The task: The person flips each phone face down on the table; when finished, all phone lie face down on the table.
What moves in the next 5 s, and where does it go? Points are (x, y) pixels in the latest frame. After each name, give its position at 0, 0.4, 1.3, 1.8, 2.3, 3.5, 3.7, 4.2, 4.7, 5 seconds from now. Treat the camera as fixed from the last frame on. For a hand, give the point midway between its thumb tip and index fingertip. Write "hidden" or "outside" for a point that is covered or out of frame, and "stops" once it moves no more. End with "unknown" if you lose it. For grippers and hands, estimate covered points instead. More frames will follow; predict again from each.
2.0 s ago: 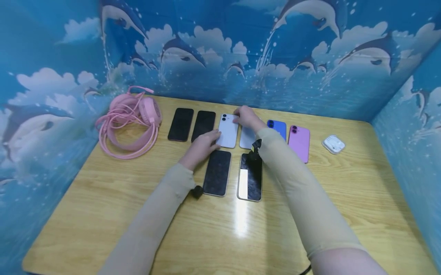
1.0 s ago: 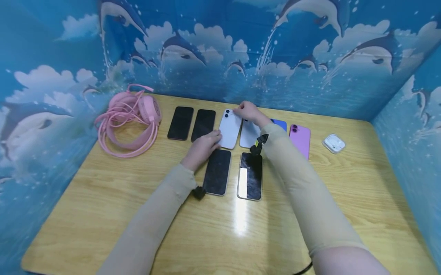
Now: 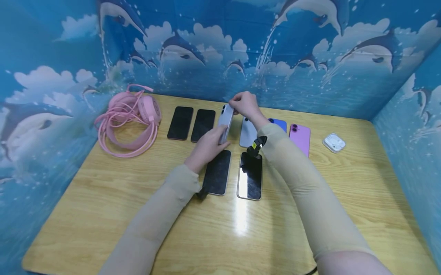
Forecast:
left hand: (228, 134) (224, 127) (217, 121) (216, 124) (219, 130) (222, 137) (222, 137) (222, 137) (223, 138) (230, 136)
right hand: (229, 103) (225, 102) (229, 102) (234, 101) (235, 103) (233, 111) (233, 111) (233, 111) (241, 113) (252, 119)

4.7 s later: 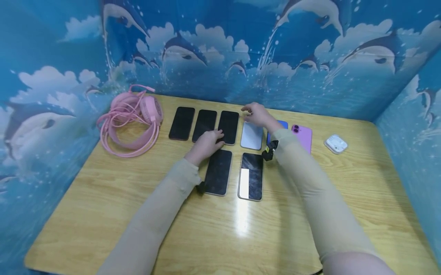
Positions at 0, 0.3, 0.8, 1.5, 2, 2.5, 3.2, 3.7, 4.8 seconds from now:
pale blue phone: (252, 134) (252, 134) (252, 134) (252, 134) (254, 132) (255, 132) (255, 126) (253, 123) (247, 121)
left hand: (224, 138) (231, 136) (242, 138) (249, 142) (249, 144) (250, 143) (252, 138) (258, 131) (244, 119)
right hand: (242, 114) (254, 119) (254, 121) (255, 121) (255, 119) (257, 114) (257, 105) (255, 104) (251, 100)

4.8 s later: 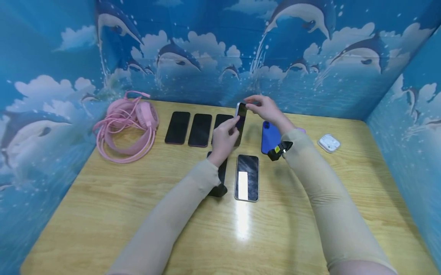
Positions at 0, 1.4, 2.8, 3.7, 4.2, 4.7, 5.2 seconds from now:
pale blue phone: (240, 122) (247, 130) stops
left hand: (237, 121) (240, 133) unknown
right hand: (244, 102) (252, 110) (249, 117) (271, 118) (271, 124) (271, 120) (270, 115)

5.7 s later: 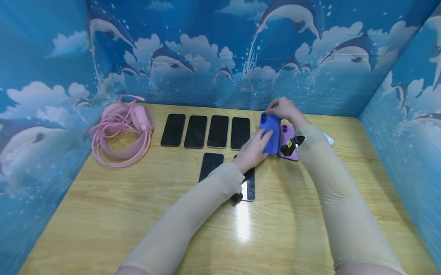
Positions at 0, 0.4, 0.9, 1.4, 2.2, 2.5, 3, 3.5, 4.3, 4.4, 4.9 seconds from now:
left hand: (271, 141) (278, 145) (276, 146) (274, 146) (266, 138) (264, 139) (269, 144) (267, 145) (273, 144) (276, 145) (285, 150)
right hand: (266, 111) (269, 110) (269, 109) (269, 109) (272, 109) (270, 108) (266, 112) (264, 117) (272, 117) (277, 118) (288, 126)

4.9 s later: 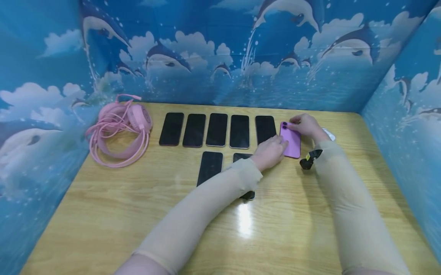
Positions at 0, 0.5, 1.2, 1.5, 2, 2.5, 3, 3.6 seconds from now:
pink phone: (290, 140) (291, 140) (293, 145) (296, 143) (298, 141) (298, 136) (297, 133) (300, 139)
left hand: (285, 147) (286, 149) (286, 156) (288, 154) (297, 151) (300, 154) (297, 153) (292, 151)
right hand: (288, 123) (289, 124) (293, 123) (295, 123) (295, 118) (297, 115) (296, 110) (295, 117)

